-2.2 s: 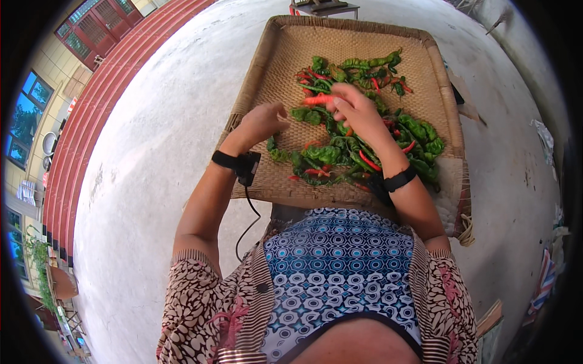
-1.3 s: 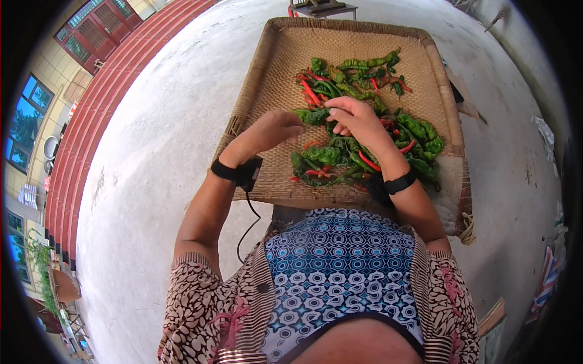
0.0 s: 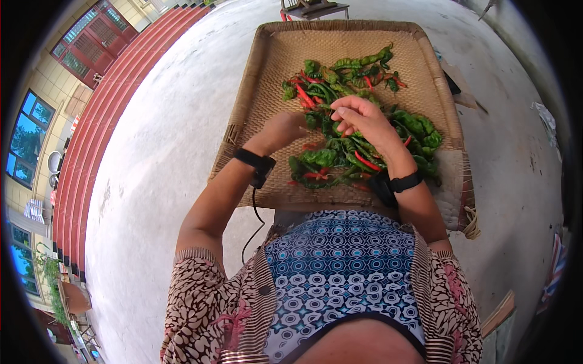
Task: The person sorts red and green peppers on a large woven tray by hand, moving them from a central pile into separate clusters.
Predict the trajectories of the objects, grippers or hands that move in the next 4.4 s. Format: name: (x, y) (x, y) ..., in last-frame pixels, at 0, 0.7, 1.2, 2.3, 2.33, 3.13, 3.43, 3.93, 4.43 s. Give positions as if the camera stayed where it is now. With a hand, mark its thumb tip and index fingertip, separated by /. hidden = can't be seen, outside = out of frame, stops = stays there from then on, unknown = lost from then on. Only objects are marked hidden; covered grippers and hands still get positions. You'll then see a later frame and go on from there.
slim red chili: (312, 147) (310, 128) (309, 115) (294, 108) stops
broad wrinkled green pepper: (319, 158) (319, 158) (319, 158) (318, 135) (318, 134) (278, 98) stops
short dark green pepper: (295, 167) (295, 167) (295, 167) (295, 167) (295, 167) (295, 167) (301, 165) (316, 130) hidden
left hand: (306, 130)/(303, 122) (299, 114)/(299, 111) (290, 102)/(289, 98) (308, 141)/(313, 130) (308, 139)/(313, 129) (293, 148)/(299, 134) (289, 164)/(294, 158) (306, 137)/(309, 132) (313, 169)/(319, 164)
right hand: (341, 109)/(333, 108) (334, 126)/(330, 121) (329, 135)/(332, 141) (331, 131)/(332, 132) (332, 130)/(332, 130) (347, 107)/(336, 106) (344, 112)/(334, 110) (332, 129)/(327, 128) (334, 128)/(330, 129)

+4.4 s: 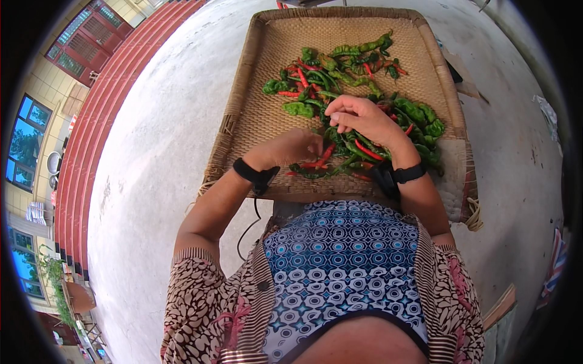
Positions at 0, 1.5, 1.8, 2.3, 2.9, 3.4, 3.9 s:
stubby green pepper: hidden (321, 109) (313, 100) (275, 118) stops
long green pepper: hidden hidden hidden hidden (351, 136) (336, 129) (297, 72)
left hand: (312, 158)/(319, 153) (313, 108)/(315, 109) (301, 96)/(307, 97) (318, 118)/(319, 109) (343, 123)/(344, 127) (321, 112)/(325, 119) (284, 100)/(293, 103)
right hand: (333, 116)/(329, 116) (331, 128)/(336, 129) (335, 117)/(333, 117) (345, 129)/(343, 121) (354, 83)/(357, 81) (344, 96)/(343, 99) (336, 119)/(332, 118)

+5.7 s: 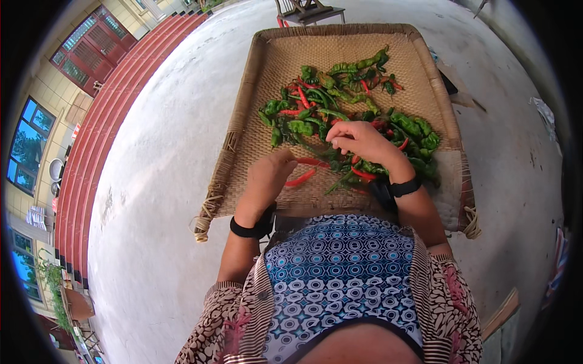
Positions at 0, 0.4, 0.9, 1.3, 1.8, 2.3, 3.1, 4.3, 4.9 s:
long curved red chili: (301, 178) (281, 108) (291, 126) stops
tapered orange-red chili: (312, 162) (312, 162) (313, 173) (323, 155) (305, 129) (298, 129) stops
small crinkled dark green pepper: hidden hidden hidden (330, 162) (330, 162) (329, 157) hidden (260, 144) (260, 144)
brownish orange chili: hidden hidden hidden hidden hidden hidden hidden (316, 100) (280, 106)
left hand: (296, 165)/(292, 165) (270, 124)/(263, 123) (308, 174)/(303, 171) (313, 161)/(308, 160) (297, 136)/(296, 128) (320, 158)/(329, 149) (314, 108)/(313, 112) (321, 116)/(321, 115) (341, 143)/(356, 123)
right hand: (335, 143)/(331, 142) (337, 130)/(332, 130) (336, 130)/(332, 130) (332, 141)/(329, 143) (339, 120)/(328, 121) (339, 124)/(330, 126) (336, 126)/(332, 133) (336, 137)/(335, 139) (375, 96)/(368, 92)

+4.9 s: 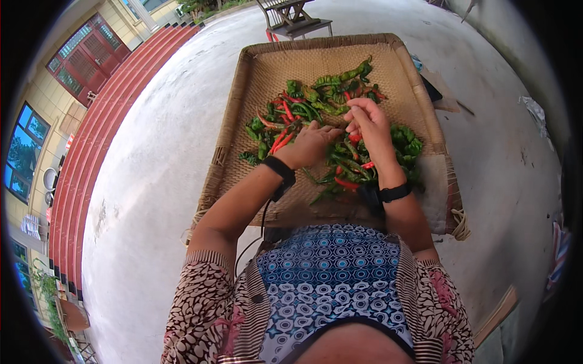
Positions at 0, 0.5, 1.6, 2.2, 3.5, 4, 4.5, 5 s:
plump bright green pepper: hidden (318, 144) (293, 134) (291, 137) hidden hidden hidden hidden
wrinkled red pepper: hidden hidden hidden hidden (325, 139) (315, 134) (306, 130) (297, 111)
left hand: (326, 154)/(340, 134) (306, 153)/(316, 134) (285, 124)/(294, 126) (279, 129)/(291, 131) (290, 122)/(281, 118) (333, 145)/(333, 138) (306, 146)/(299, 144) (299, 127)/(299, 122)
right hand: (356, 107)/(350, 103) (354, 109)/(347, 107) (334, 139)/(329, 133) (309, 151)/(317, 148) (349, 108)/(339, 108) (346, 117)/(339, 116) (341, 126)/(338, 117) (343, 137)/(340, 131)

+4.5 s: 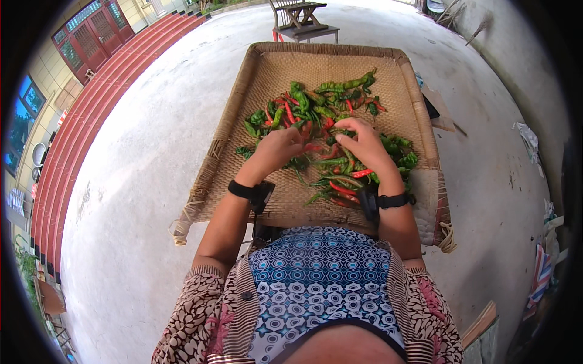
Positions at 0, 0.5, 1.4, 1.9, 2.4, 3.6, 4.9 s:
wrinkled red pepper: (306, 133) (299, 113) (275, 124) stops
mottled red pepper: (314, 147) (314, 147) (332, 129) (311, 113) (301, 117) stops
smooth dark green pepper: hidden hidden hidden (341, 142) (341, 142) (343, 119) (280, 114)
left hand: (303, 149)/(297, 146) (298, 130)/(299, 124) (333, 141)/(326, 133) (309, 113)/(305, 106) (326, 151)/(320, 148) (341, 131)/(338, 115) (315, 156)/(316, 152)
right hand: (341, 133)/(338, 124) (340, 144)/(338, 138) (361, 120)/(362, 119) (359, 113)/(353, 111) (367, 114)/(361, 112) (367, 116)/(359, 110) (343, 140)/(336, 135)

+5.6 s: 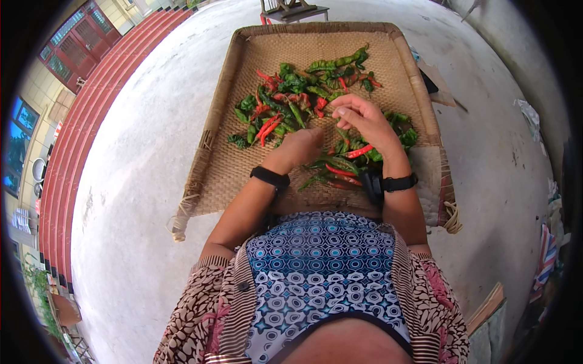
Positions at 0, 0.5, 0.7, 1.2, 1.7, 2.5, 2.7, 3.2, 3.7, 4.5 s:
long twisted light green pepper: hidden (312, 133) (308, 123) (298, 91) hidden hidden hidden hidden hidden hidden
wrinkled light green pepper: hidden hidden hidden hidden (333, 144) (296, 107) (296, 95) (299, 110) (299, 110) hidden
glossy red chili: (360, 151) (360, 151) (360, 151) (360, 151) (360, 151) (360, 151) (326, 146) (325, 145) (282, 110) hidden
curled green pepper: hidden hidden hidden hidden hidden hidden hidden hidden (317, 145) (304, 97)
left hand: (318, 148)/(319, 141) (295, 121)/(295, 116) (288, 112)/(290, 107) (262, 95)/(256, 86) (332, 146)/(328, 131) (284, 96)/(278, 95) (304, 121)/(301, 111) (314, 155)/(312, 148) (317, 144)/(315, 129) (296, 112)/(295, 112)
right hand: (341, 109)/(333, 106) (332, 129)/(328, 115) (329, 144)/(325, 126) (333, 118)/(331, 119) (335, 130)/(333, 116) (343, 113)/(340, 109) (340, 141)/(335, 131) (342, 139)/(339, 132) (346, 155)/(340, 145) (324, 138)/(322, 137)

